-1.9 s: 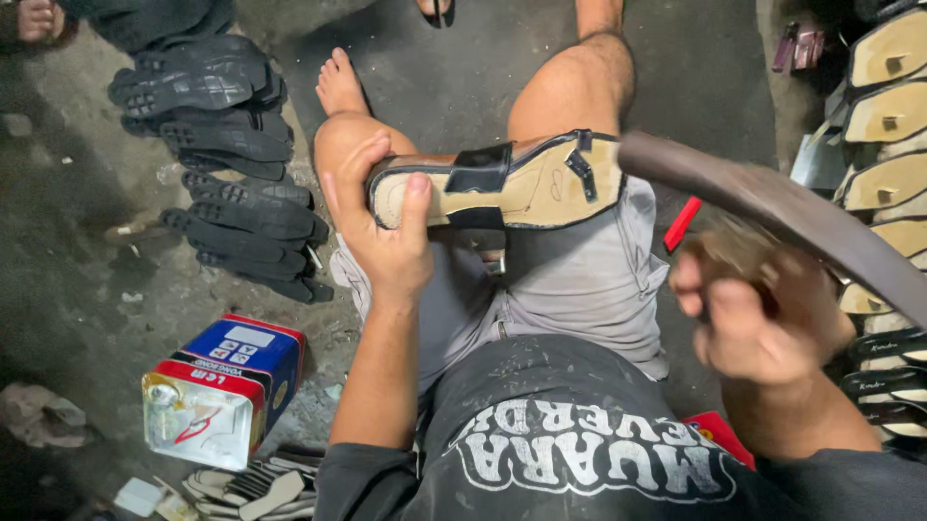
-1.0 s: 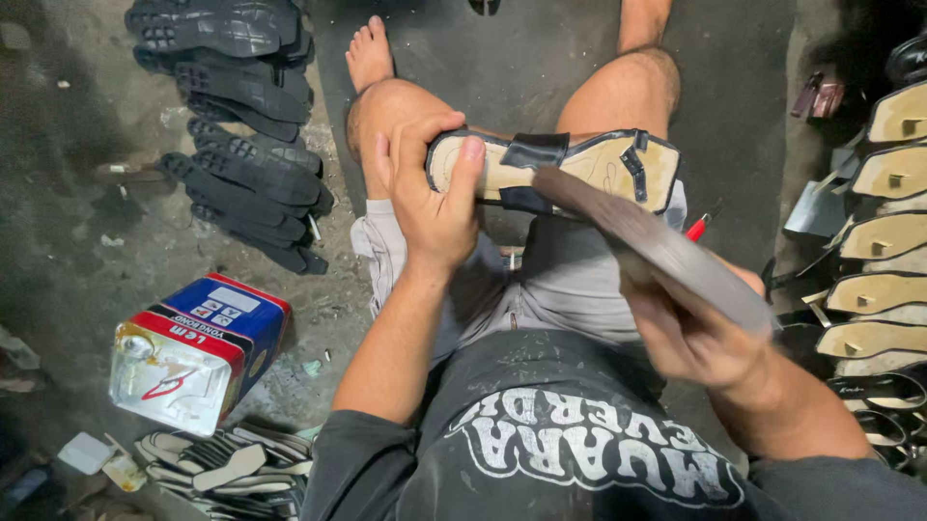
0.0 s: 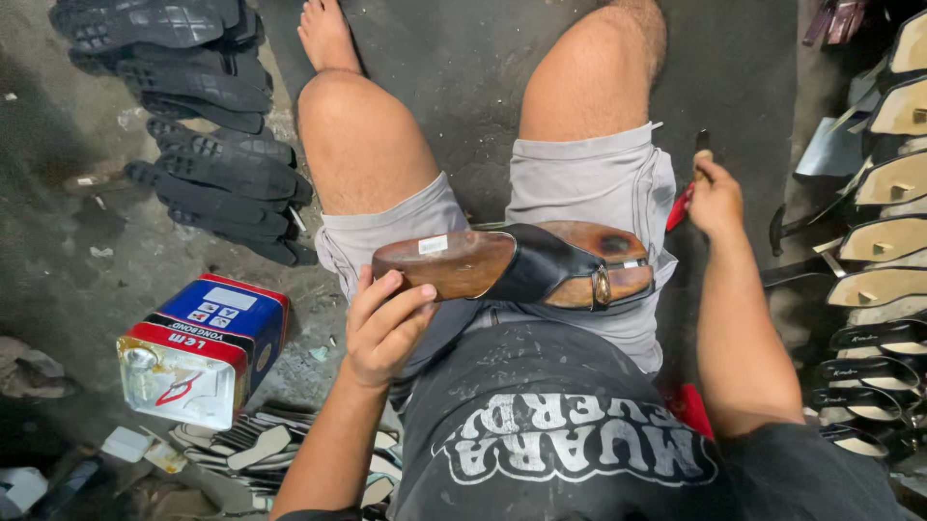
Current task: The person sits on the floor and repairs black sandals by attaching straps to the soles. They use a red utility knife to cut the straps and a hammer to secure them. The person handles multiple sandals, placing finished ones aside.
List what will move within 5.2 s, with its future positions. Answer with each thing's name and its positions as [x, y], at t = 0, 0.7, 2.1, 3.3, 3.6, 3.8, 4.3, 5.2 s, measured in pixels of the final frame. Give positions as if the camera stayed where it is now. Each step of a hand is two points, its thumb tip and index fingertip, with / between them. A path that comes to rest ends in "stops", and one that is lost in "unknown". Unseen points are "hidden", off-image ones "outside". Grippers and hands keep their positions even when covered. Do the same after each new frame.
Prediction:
black toe-ring sandal: [536, 268] [469, 187] [512, 186] [464, 282] [272, 249] [276, 247] [381, 251] outside
wooden shoe last: [485, 265] [295, 231] [469, 143] [470, 201] [566, 246] [569, 280] [539, 246] [539, 246]
thin wooden strip: hidden [623, 133] [521, 203] hidden hidden hidden hidden hidden
left hand: [433, 297]/[424, 312] [382, 191]/[333, 169] [469, 194]/[416, 164] [306, 285]/[412, 144] [144, 267]/[202, 152] [137, 226]/[224, 125] [240, 202]/[373, 123] [568, 130]/[566, 95]
right hand: [697, 169]/[688, 148] [631, 144]/[634, 139] [564, 194]/[566, 185] [532, 309]/[547, 237] [599, 358]/[571, 296] [587, 373]/[559, 308] [509, 321]/[490, 294] outside

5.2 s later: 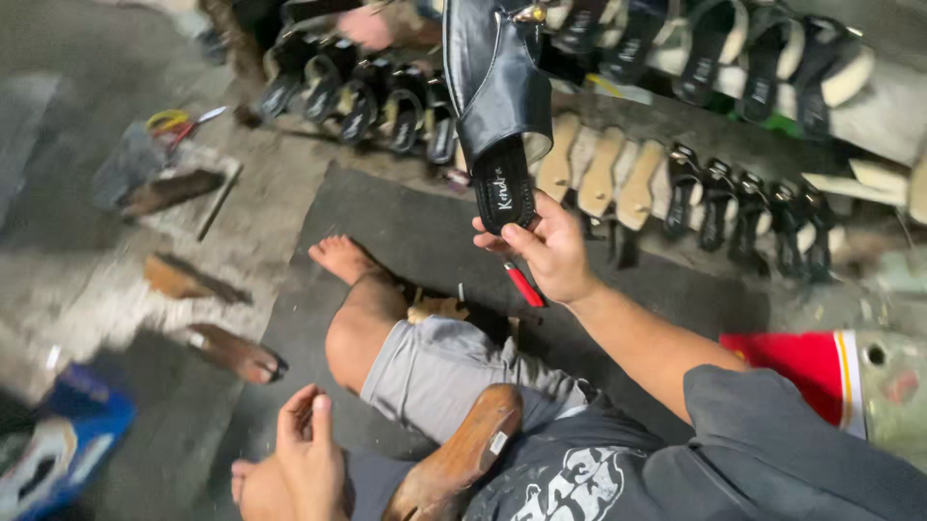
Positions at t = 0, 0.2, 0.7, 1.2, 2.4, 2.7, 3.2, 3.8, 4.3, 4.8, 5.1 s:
black toe-ring sandal: [500, 101] [660, 73] [888, 92] [891, 80] [870, 100] [870, 100] [870, 100] hidden hidden hidden hidden
wooden shoe last: [461, 456] [461, 456] [461, 456] [461, 456] [461, 456] [461, 456] [461, 456] [456, 473] [439, 387] [410, 412] [460, 439]
black toe-ring sandal with tan underside: hidden outside outside outside outside outside [633, 218] [117, 511] outside outside outside
left hand: [322, 396]/[312, 382] [378, 359]/[331, 350] [389, 366]/[337, 352] [383, 365]/[337, 349] [391, 343]/[349, 328] [384, 363]/[356, 360] [370, 363]/[349, 357] outside outside outside/[284, 479] outside/[342, 454]
right hand: [509, 225]/[500, 197] [606, 202]/[609, 172] [768, 159]/[796, 136] [788, 139]/[816, 121] [864, 158]/[877, 160] [911, 190]/[922, 194] [596, 283]/[611, 261] outside [427, 467]/[392, 434] [402, 498]/[367, 460] [337, 435]/[313, 412]

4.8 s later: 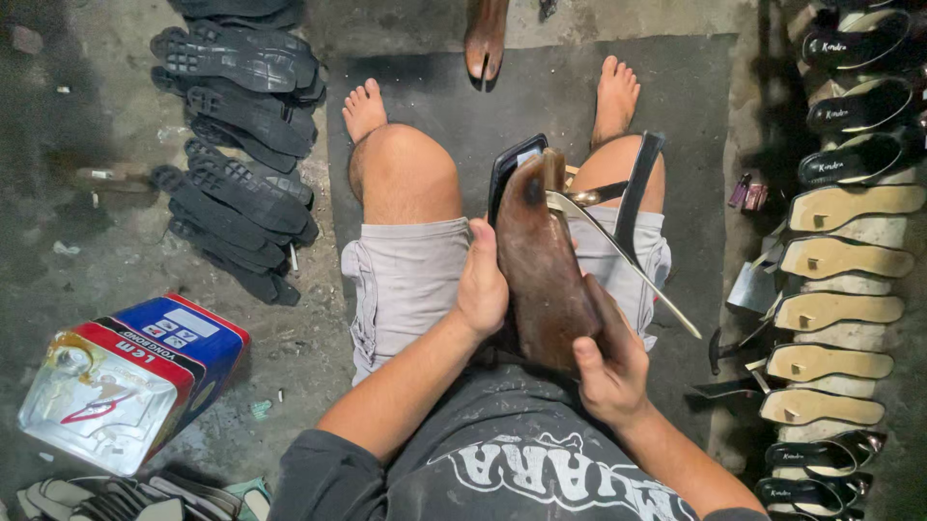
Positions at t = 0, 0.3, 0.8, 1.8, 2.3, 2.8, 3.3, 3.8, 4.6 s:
wooden shoe last: [545, 268] [538, 320] [539, 309] [553, 351] [549, 363] [548, 351] [543, 340] [541, 335] [532, 328]
black toe-ring sandal with tan underside: [507, 217] [564, 318] [571, 320] [593, 291] [596, 289] [591, 287] [583, 286] [600, 278] [588, 295]
left hand: [473, 218]/[549, 215] [499, 239]/[575, 256] [564, 292]/[565, 216] [581, 324]/[601, 222] [589, 331]/[607, 230] [586, 312]/[593, 222] [580, 308]/[579, 225] [578, 282]/[574, 224] [564, 285]/[562, 227]
right hand: [576, 343]/[594, 291] [616, 254]/[624, 215] [603, 257]/[605, 230] [590, 277]/[559, 252] [586, 277]/[562, 254] [586, 277]/[556, 253] [584, 258]/[563, 233] [628, 283]/[629, 274] [606, 263]/[594, 262]

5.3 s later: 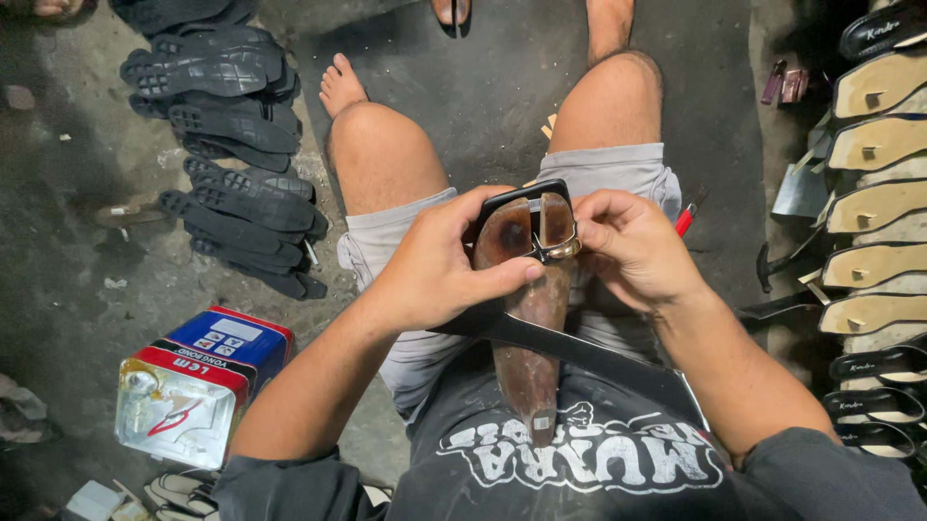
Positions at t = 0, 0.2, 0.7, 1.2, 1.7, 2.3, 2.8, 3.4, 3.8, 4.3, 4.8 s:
wooden shoe last: [530, 307] [529, 306] [531, 297] [586, 305] [613, 302] [623, 307] [658, 359] [630, 336] [540, 276] [487, 277] [486, 286]
black toe-ring sandal with tan underside: [530, 287] [529, 287] [521, 297] [578, 286] [609, 276] [619, 281] [659, 313] [624, 310] [541, 276] [507, 288] [508, 295]
left hand: [536, 271]/[527, 199] [539, 269]/[528, 192] [546, 269]/[533, 184] [530, 301]/[507, 299] [552, 301]/[536, 310] [547, 292]/[541, 305] [566, 362]/[609, 353] [562, 311]/[634, 319] [542, 372]/[499, 262] [469, 332]/[488, 238] [457, 338]/[501, 260]
right hand: [587, 224]/[580, 227] [586, 227]/[556, 224] [604, 325]/[608, 279] [646, 305]/[651, 315] [683, 293]/[658, 296] [696, 299]/[651, 268] [670, 289]/[647, 291] [661, 349]/[616, 284] [586, 318]/[612, 319] [559, 292]/[561, 298] [547, 296]/[547, 307]

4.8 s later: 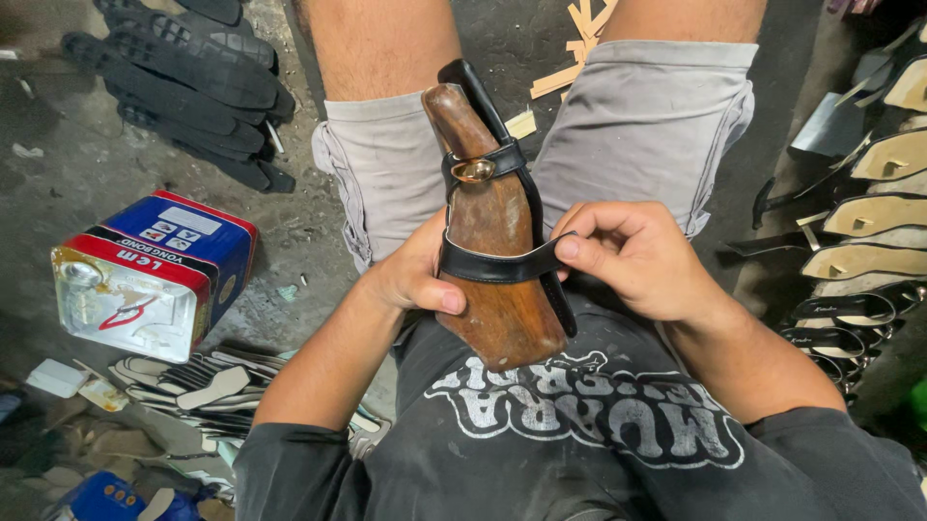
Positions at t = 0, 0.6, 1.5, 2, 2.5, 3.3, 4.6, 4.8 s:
wooden shoe last: [492, 232] [498, 210] [481, 203] [518, 153] hidden hidden hidden hidden
black toe-ring sandal with tan underside: [519, 243] [563, 168] [541, 154] [544, 179] [538, 140] [567, 131] [545, 163] [550, 167]
red utility knife: hidden hidden hidden [722, 165] [776, 148] [780, 114] [588, 121] [652, 78]
left hand: [456, 298]/[510, 197] [473, 265]/[489, 122] [538, 204]/[494, 98] [523, 202]/[508, 131] [504, 117]/[489, 46] [561, 124]/[549, 121] [542, 166]/[537, 146] [528, 148]/[525, 137]
right hand: [565, 247]/[562, 258] [550, 275]/[509, 223] [541, 257]/[551, 173] [539, 236]/[576, 219] [754, 105]/[750, 107] [765, 116]/[772, 91] [569, 169]/[576, 160] [592, 135]/[600, 132]

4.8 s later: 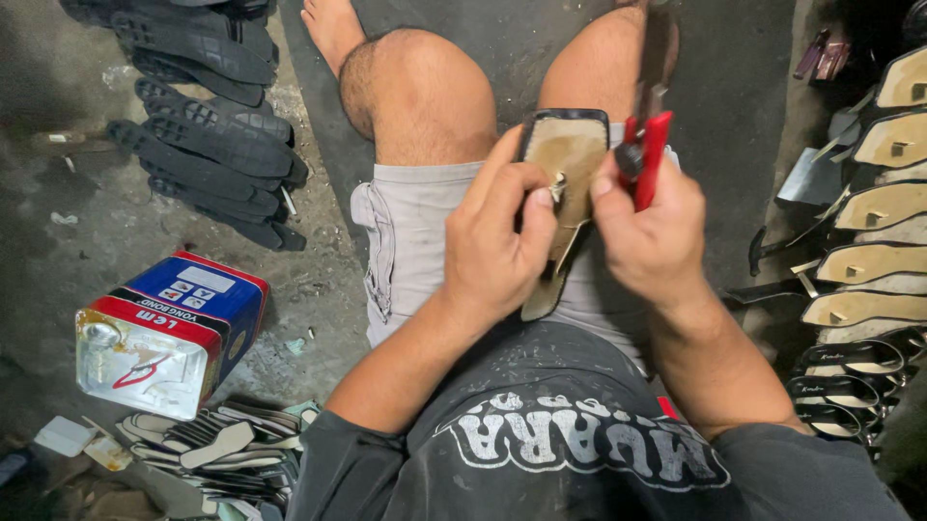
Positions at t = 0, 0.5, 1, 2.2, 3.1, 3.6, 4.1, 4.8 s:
black toe-ring sandal with tan underside: [562, 205] [566, 206] [548, 202] [589, 192] [584, 197] [582, 214] [598, 204] [627, 186]
red utility knife: [652, 130] [624, 163] [609, 153] [601, 253] [595, 256] [672, 283] [736, 170] [840, 142]
left hand: [542, 189]/[540, 179] [561, 206]/[558, 195] [555, 205]/[541, 179] [578, 192]/[568, 187] [572, 206]/[562, 200] [566, 208]/[558, 201] [594, 223]/[570, 207] [637, 159]/[619, 135]
right hand: [600, 177]/[607, 175] [583, 203]/[591, 198] [570, 199]/[575, 185] [593, 285]/[603, 256] [578, 291]/[578, 289] [609, 290]/[625, 276] [605, 205]/[667, 189] [797, 150]/[785, 161]

